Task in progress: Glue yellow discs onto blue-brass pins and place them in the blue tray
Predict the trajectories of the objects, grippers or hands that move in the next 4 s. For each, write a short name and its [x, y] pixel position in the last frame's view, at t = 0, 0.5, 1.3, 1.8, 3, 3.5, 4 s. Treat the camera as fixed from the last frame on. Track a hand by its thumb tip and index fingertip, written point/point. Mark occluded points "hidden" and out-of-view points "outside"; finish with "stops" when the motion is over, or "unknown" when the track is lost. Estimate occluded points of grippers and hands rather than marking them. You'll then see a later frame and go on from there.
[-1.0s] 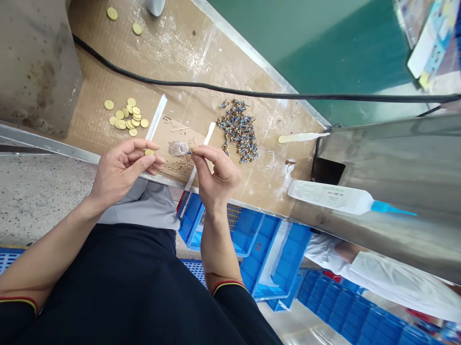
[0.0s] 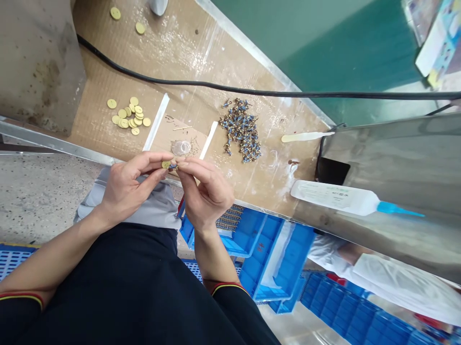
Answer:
yellow disc: [166, 165] [167, 167] [171, 174] [177, 179] hidden hidden hidden
blue-brass pin: [174, 166] [173, 167] [173, 178] [181, 186] [227, 220] hidden hidden
left hand: [173, 170]/[173, 158] [173, 172]/[176, 160] [169, 174]/[178, 167] [171, 184]/[190, 164] unknown
right hand: [181, 171]/[176, 166] [179, 172]/[174, 167] [176, 185]/[178, 178] [183, 180]/[184, 179] [226, 221]/[225, 218] [200, 222]/[205, 221] [208, 229]/[208, 230]

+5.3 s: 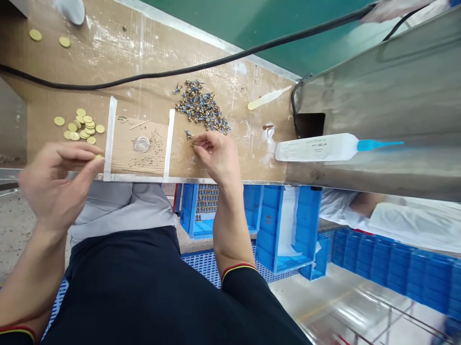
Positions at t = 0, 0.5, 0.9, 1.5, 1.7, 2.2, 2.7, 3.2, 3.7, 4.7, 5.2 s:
yellow disc: hidden [120, 161] [121, 160] [122, 162] [122, 162] [122, 162] [122, 162] [122, 163] [122, 162] [128, 169] [130, 170]
blue-brass pin: [194, 144] [191, 144] [166, 143] [147, 148] [147, 148] [148, 146] [148, 144] [148, 143] [148, 141] [152, 154] [144, 165]
right hand: [199, 149]/[192, 145] [194, 147]/[187, 146] [171, 146]/[170, 140] [156, 150]/[145, 148] [156, 150]/[147, 149] [157, 148]/[147, 147] [156, 145]/[147, 146] [156, 144]/[146, 144] [156, 140]/[146, 139] [151, 154]/[151, 152] [149, 164]/[150, 157]

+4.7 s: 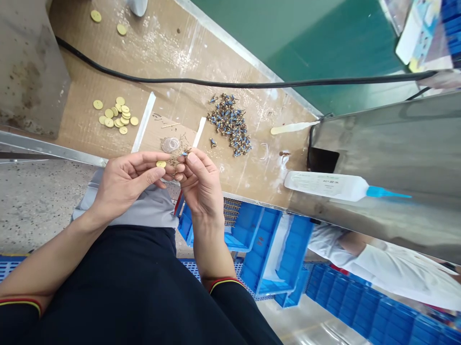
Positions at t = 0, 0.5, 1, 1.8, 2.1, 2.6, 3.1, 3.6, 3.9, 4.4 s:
yellow disc: [161, 164] [161, 166] [161, 168] [160, 169] [160, 169] [161, 169] [165, 172] [162, 173] [161, 171] [168, 172]
blue-brass pin: [184, 154] [180, 164] [168, 167] [165, 168] [165, 169] [166, 173] [167, 177] [167, 179] [166, 177] [161, 168]
left hand: [173, 170]/[172, 156] [170, 171]/[172, 157] [165, 174]/[172, 157] [164, 174]/[171, 158] [163, 175]/[173, 159] [162, 175]/[170, 156] [161, 176]/[172, 164] [158, 177]/[175, 149] [165, 176]/[172, 150] [169, 176]/[175, 156]
right hand: [186, 154]/[182, 151] [185, 164]/[188, 157] [176, 172]/[171, 166] [173, 173]/[167, 166] [172, 174]/[165, 167] [171, 178]/[163, 172] [172, 184]/[180, 174] [169, 173]/[170, 170] [168, 171]/[168, 166] [189, 166]/[174, 165]

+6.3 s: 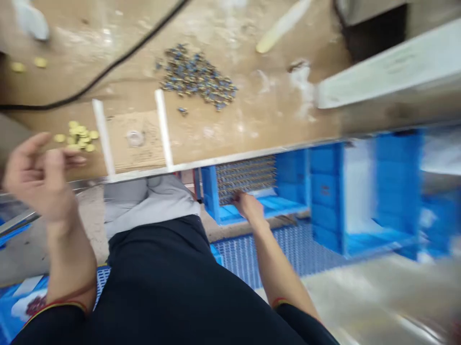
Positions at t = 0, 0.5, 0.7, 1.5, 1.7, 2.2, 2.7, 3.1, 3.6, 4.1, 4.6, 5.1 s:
yellow disc: hidden [67, 143] [65, 143] hidden hidden hidden [109, 160] [110, 162] [112, 163] [112, 163] [111, 163] [106, 162]
blue-brass pin: [183, 111] [183, 111] [183, 111] [179, 121] [177, 124] [174, 132] [166, 131] [135, 139] stops
right hand: [232, 200]/[233, 200] [236, 193]/[241, 197] [224, 163]/[231, 167] [184, 123]/[182, 124] [183, 127]/[184, 126] [172, 139]/[174, 132] [164, 132]/[161, 126] [141, 138]/[129, 140] [140, 139]/[132, 141] [138, 138]/[132, 141] [138, 137]/[131, 141] [138, 135]/[131, 137]

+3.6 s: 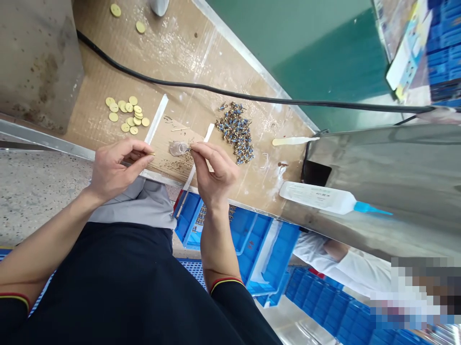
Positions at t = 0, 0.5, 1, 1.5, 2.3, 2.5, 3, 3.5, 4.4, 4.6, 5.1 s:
yellow disc: [153, 154] [153, 154] [152, 153] [151, 150] [162, 161] [166, 166] [168, 168] [168, 170] [172, 174] [174, 176] [180, 185]
blue-brass pin: [188, 148] [189, 148] [190, 148] [192, 146] [190, 163] [175, 165] [174, 167] [172, 168] [171, 179] [169, 179] [175, 177]
left hand: [151, 157]/[151, 153] [151, 157]/[152, 154] [151, 157]/[152, 153] [152, 156]/[157, 148] [167, 168]/[166, 153] [170, 172]/[171, 158] [172, 173]/[178, 159] [167, 174]/[183, 162] [170, 176]/[176, 158] [182, 179]/[176, 159] [189, 186]/[182, 166]
right hand: [196, 151]/[186, 147] [196, 150]/[187, 149] [198, 150]/[187, 148] [200, 148]/[190, 145] [196, 166]/[196, 158] [184, 172]/[182, 164] [180, 173]/[178, 165] [179, 175]/[175, 167] [177, 184]/[178, 174] [184, 175]/[184, 163] [180, 175]/[177, 170]

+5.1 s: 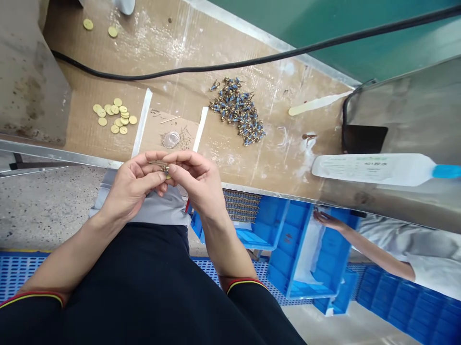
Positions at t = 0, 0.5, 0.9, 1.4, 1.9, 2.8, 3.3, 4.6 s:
yellow disc: [169, 176] [175, 177] [181, 181] [192, 185] [203, 190] hidden hidden hidden
blue-brass pin: [166, 170] [175, 171] [181, 177] [189, 179] [205, 182] [223, 220] hidden hidden
left hand: [176, 176]/[171, 158] [184, 175]/[177, 156] [186, 177]/[182, 157] [190, 181]/[190, 163] [200, 182]/[198, 168] [188, 180]/[192, 168] [183, 177]/[184, 165] [123, 119]/[129, 114]
right hand: [165, 166]/[164, 162] [174, 169]/[173, 163] [182, 173]/[178, 166] [196, 182]/[192, 178] [210, 183]/[206, 176] [220, 217]/[224, 217] [222, 220]/[224, 222] [227, 112]/[222, 116]

